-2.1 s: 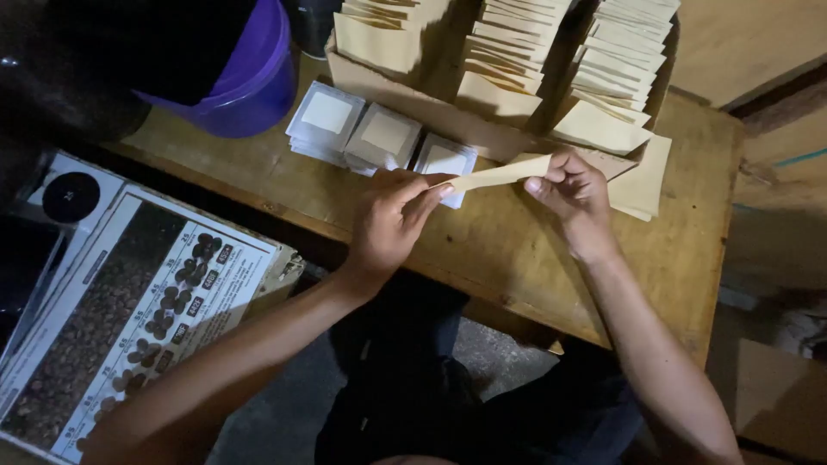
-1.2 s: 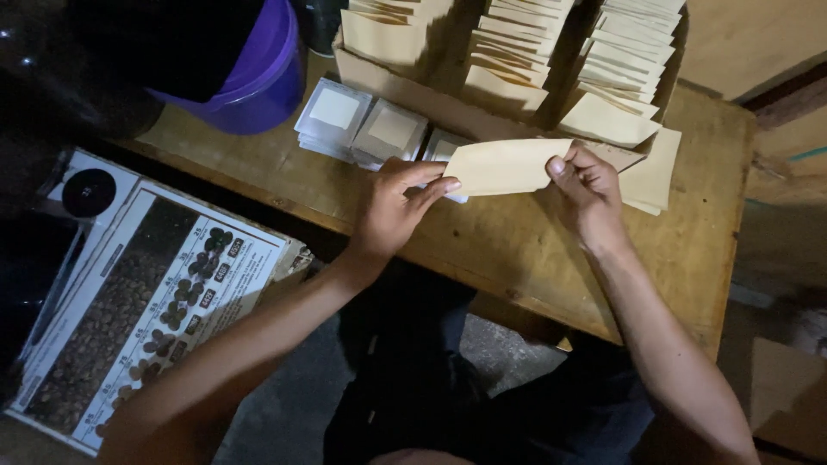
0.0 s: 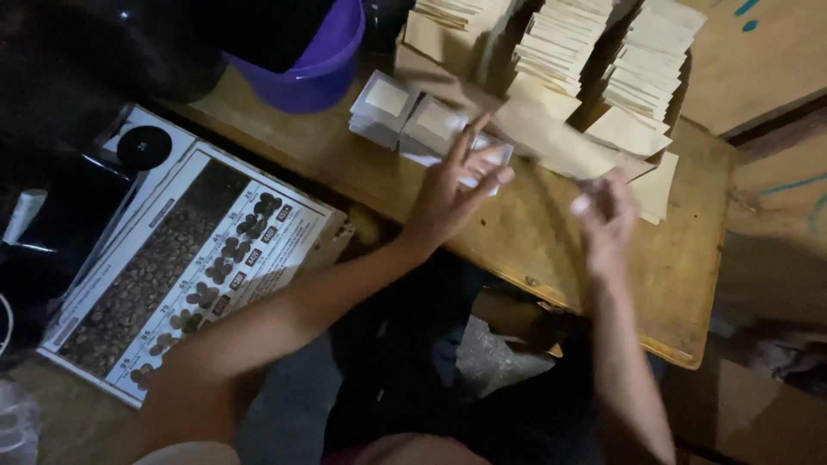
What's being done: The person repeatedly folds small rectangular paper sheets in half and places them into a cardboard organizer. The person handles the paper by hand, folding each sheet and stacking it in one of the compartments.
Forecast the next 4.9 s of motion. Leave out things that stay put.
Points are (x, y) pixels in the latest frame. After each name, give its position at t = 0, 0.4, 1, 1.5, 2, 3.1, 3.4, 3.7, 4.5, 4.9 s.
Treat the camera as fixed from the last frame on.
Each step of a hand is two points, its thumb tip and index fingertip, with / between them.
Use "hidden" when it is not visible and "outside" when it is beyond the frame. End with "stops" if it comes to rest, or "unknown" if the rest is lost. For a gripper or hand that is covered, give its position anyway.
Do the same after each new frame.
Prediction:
tan paper pouch: (556, 142) (474, 139) (459, 131) (431, 113) (428, 113) (446, 126) (440, 125) (446, 131) (533, 185) (529, 201)
white square sachet: (488, 155) (488, 155) (488, 155) (487, 159) (526, 168) (499, 168) (493, 168) hidden hidden hidden
left hand: (510, 174)/(486, 113) (501, 173)/(441, 103) (487, 130)/(414, 89) (452, 123)/(382, 74) (446, 119)/(385, 74) (464, 136)/(406, 82) (463, 128)/(408, 93) (462, 128)/(407, 88) (500, 176)/(493, 142) (515, 201)/(519, 195)
right hand: (575, 199)/(594, 173) (482, 219)/(519, 181) (528, 192)/(524, 178) (480, 172)/(514, 160) (522, 182)/(534, 175) (488, 163)/(496, 153) (487, 168)/(497, 156) (480, 168)/(479, 151) (540, 198)/(553, 189) (528, 216)/(535, 206)

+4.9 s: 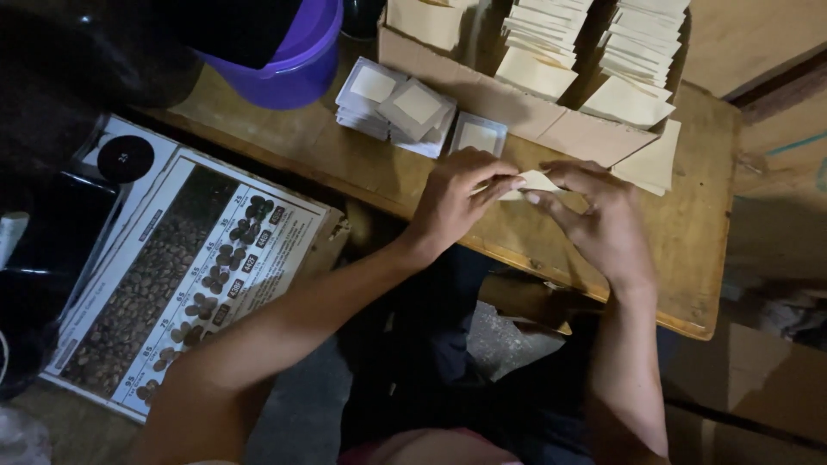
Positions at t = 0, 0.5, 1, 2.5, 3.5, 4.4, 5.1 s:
tan paper pouch: (527, 183) (526, 181) (494, 18) hidden (422, 22) stops
tan paper pouch: (653, 160) (653, 160) (653, 160) hidden (701, 140) (524, 115) (518, 126)
left hand: (513, 184)/(517, 178) (505, 167)/(505, 147) outside (420, 73)/(434, 48) (552, 192)/(566, 183) (492, 132)/(484, 134) (486, 119)/(484, 134)
right hand: (528, 199)/(534, 189) (556, 183)/(571, 173) outside/(566, 6) (710, 31)/(707, 25) (702, 152)/(714, 155) (569, 105)/(587, 87) (546, 134)/(571, 118)

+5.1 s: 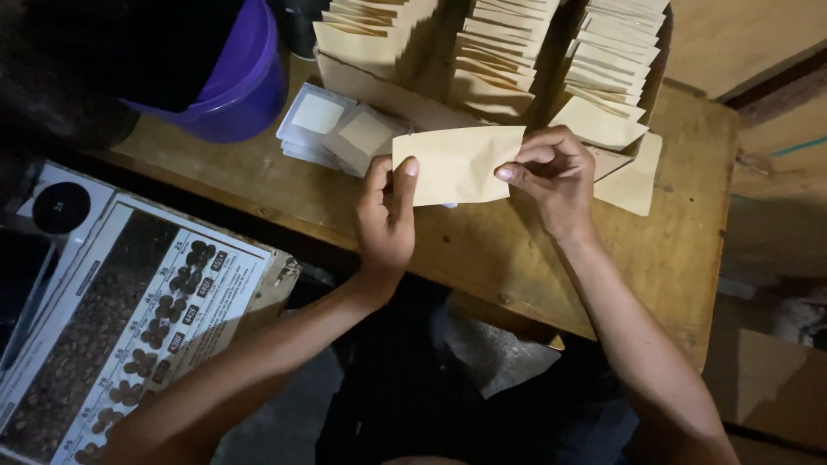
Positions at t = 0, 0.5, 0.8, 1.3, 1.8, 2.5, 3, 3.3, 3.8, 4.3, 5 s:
tan paper pouch: (457, 165) (470, 172) (471, 173) (474, 174) (499, 158) (433, 193) (437, 214) (425, 200) (278, 93) (264, 85) (323, 117)
white square sachet: (363, 136) (363, 136) (363, 136) (363, 136) (363, 136) (363, 136) (363, 136) (363, 136) (365, 146) (380, 150) (474, 120)
left hand: (410, 167)/(414, 180) (411, 173)/(418, 183) (420, 182)/(427, 178) (417, 181)/(427, 187) (431, 191)/(428, 179) (464, 247)/(391, 164) (463, 246)/(397, 157) (448, 214)/(376, 139) (211, 91)/(218, 68) (190, 78)/(206, 61) (263, 101)/(262, 83)
right hand: (493, 171)/(520, 152) (513, 171)/(520, 174) (509, 172)/(516, 181) (505, 179)/(509, 173) (541, 175)/(529, 158) (441, 268)/(451, 214) (440, 307)/(453, 240) (429, 294)/(444, 232) (352, 206)/(348, 146) (391, 178)/(360, 152) (464, 145)/(489, 138)

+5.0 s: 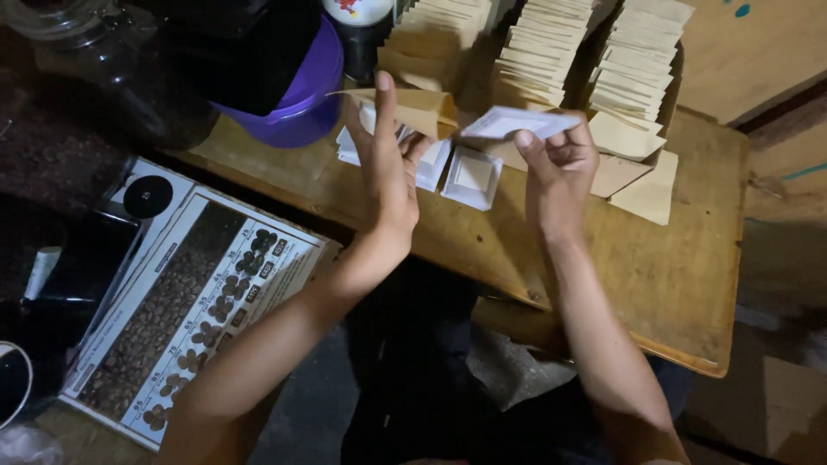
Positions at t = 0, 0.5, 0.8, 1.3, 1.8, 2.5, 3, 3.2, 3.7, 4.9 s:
tan paper pouch: (407, 110) (407, 114) (425, 129) (422, 132) (445, 145) (462, 136) (446, 86) (424, 39) (416, 56) (412, 69)
white square sachet: (517, 125) (483, 139) (481, 155) (468, 161) hidden hidden hidden hidden hidden hidden
left hand: (380, 88)/(352, 87) (394, 79)/(352, 100) (425, 98)/(367, 110) (435, 103)/(363, 113) (445, 110)/(417, 131) (473, 122)/(473, 111) (418, 46)/(426, 39) outside (377, 30)/(382, 23) (421, 121)/(426, 108)
right hand: (520, 134)/(541, 129) (482, 143)/(499, 138) (475, 147)/(484, 142) (466, 160)/(467, 147) (469, 162)/(482, 168) (505, 143)/(508, 135) (481, 90)/(489, 92) (457, 34)/(473, 40) (444, 60)/(453, 54) (731, 27)/(690, 63)

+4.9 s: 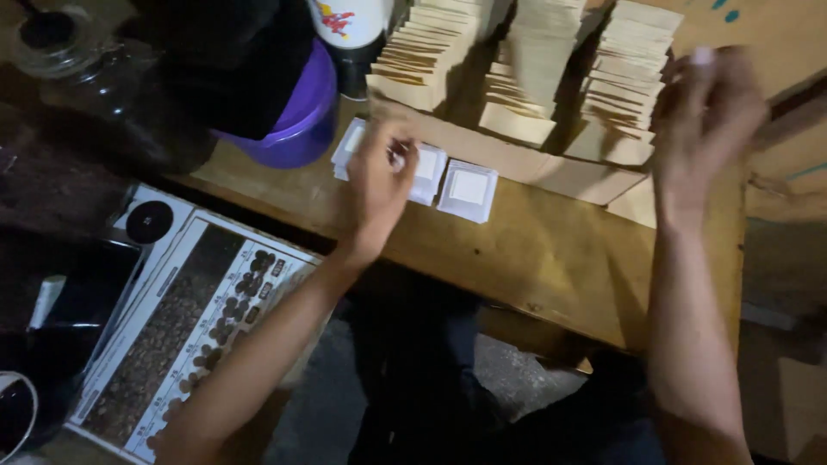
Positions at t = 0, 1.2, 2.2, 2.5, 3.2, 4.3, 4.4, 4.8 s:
tan paper pouch: (636, 203) (666, 182) (634, 152) (526, 159) (513, 163) (517, 170) (521, 171) (521, 179)
left hand: (410, 144)/(413, 131) (527, 220)/(534, 205) (538, 225)/(526, 168) (478, 180)/(476, 187) (462, 165)/(467, 168) (462, 173)/(468, 173) (468, 175)/(472, 174) (485, 184)/(487, 182)
right hand: (708, 47)/(671, 80) (679, 193)/(703, 185) (612, 194)/(643, 168) (573, 152)/(571, 143) (547, 181)/(573, 152) (549, 184)/(561, 171) (549, 183)/(557, 186) (543, 198)/(562, 195)

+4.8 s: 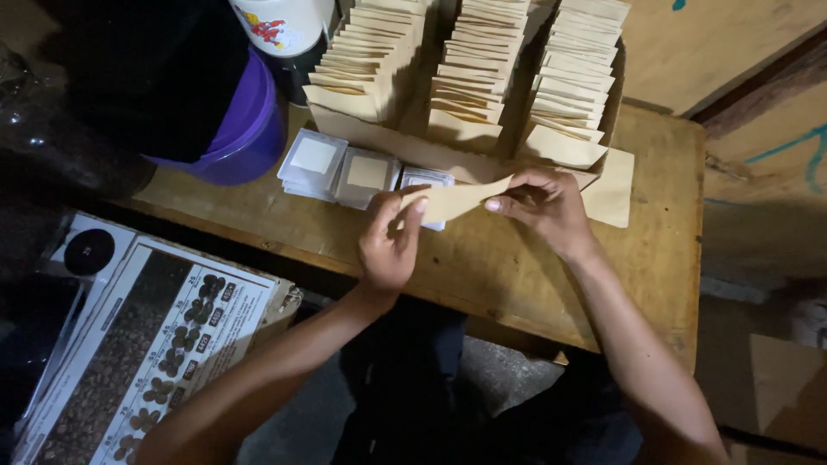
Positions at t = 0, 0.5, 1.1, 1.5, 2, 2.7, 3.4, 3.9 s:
tan paper pouch: (452, 199) (474, 193) (464, 187) (460, 195) (478, 187) (407, 210) (393, 193) (365, 169)
white square sachet: (426, 182) (426, 182) (426, 182) (426, 182) (426, 182) hidden hidden (407, 211)
left hand: (421, 203)/(423, 200) (450, 208)/(437, 204) (398, 190)/(399, 183) (404, 188)/(403, 184) (417, 195)/(414, 187) (407, 224)/(373, 150) (417, 229)/(349, 152) (387, 200)/(319, 167)
right hand: (486, 211)/(505, 207) (478, 212)/(495, 205) (505, 196)/(504, 207) (512, 191)/(512, 210) (529, 182)/(527, 202) (409, 277)/(426, 250) (414, 264)/(416, 242) (403, 234)/(446, 219)

